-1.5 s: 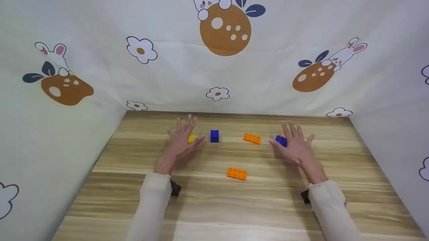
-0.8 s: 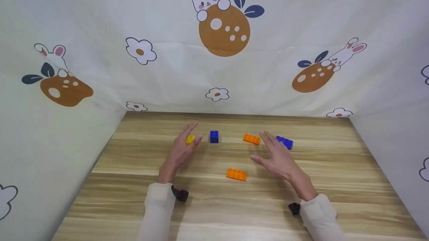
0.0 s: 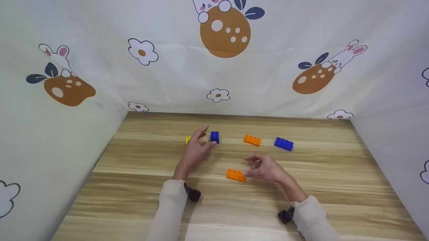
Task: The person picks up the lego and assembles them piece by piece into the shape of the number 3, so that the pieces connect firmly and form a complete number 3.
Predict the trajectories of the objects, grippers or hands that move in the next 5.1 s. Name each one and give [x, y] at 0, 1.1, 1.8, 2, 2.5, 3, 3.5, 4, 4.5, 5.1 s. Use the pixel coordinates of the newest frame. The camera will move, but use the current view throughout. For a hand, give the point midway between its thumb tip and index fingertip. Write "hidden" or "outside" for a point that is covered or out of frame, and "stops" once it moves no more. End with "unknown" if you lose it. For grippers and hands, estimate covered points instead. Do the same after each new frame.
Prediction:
square blue lego brick: [214, 137] [214, 137] [216, 137] [217, 139] [223, 149] [231, 159] [238, 165] [241, 169] stops
left hand: [209, 136] [210, 135] [212, 137] [214, 140] [219, 150] [228, 159] [236, 165] [238, 169] stops
right hand: [242, 169] [241, 178] stops

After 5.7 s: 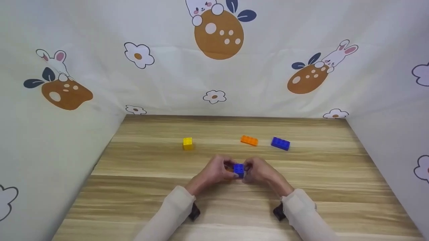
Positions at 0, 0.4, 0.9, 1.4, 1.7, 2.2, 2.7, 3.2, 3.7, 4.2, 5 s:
left hand: [236, 173] [236, 173] [236, 174] [235, 174] [229, 174] [225, 176] stops
right hand: [241, 179] [242, 179] [238, 181] [237, 181] [237, 181] [237, 180] [242, 171] [255, 151] [267, 138] [280, 135] [283, 142]

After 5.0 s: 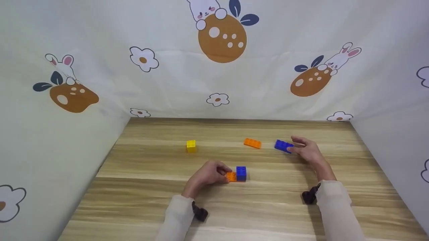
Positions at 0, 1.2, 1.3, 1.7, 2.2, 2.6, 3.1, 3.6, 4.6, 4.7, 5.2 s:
long blue lego brick: [284, 147] [281, 144] [280, 143] [278, 141] [268, 141] [259, 144] [252, 149] [243, 158] [236, 168] stops
right hand: [287, 144] [282, 147] [282, 147] [280, 144] [271, 145] [262, 148] [255, 153] [246, 161] [239, 170] stops

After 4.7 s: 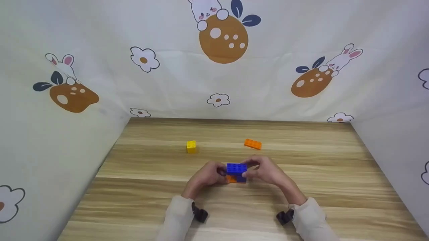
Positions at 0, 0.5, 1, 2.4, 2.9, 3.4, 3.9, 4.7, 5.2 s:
square yellow lego brick: [191, 147] [191, 147] [191, 147] [191, 147] [191, 147] [192, 146] [194, 144] [204, 140] [215, 143]
left hand: [227, 180] [227, 181] [227, 180] [187, 151] [189, 145] [191, 146] [192, 145] [202, 141] [213, 144]

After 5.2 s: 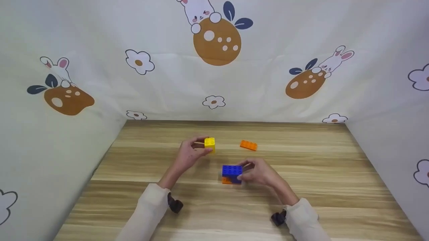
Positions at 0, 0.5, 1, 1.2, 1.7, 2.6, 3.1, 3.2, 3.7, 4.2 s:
square yellow lego brick: [210, 145] [223, 155] [233, 162] [235, 164] [237, 165] stops
left hand: [208, 146] [221, 154] [231, 161] [232, 163] [235, 165] [236, 167] [237, 169] [236, 168] [236, 168] [230, 169]

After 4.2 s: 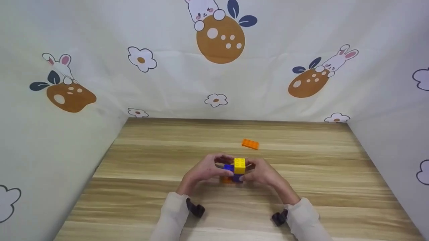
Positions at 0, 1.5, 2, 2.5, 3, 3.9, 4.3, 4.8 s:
left hand: [232, 167] [224, 173] stops
right hand: [238, 176] [244, 168] [251, 147] [253, 143] [251, 146] [253, 146] [252, 144] [249, 147]

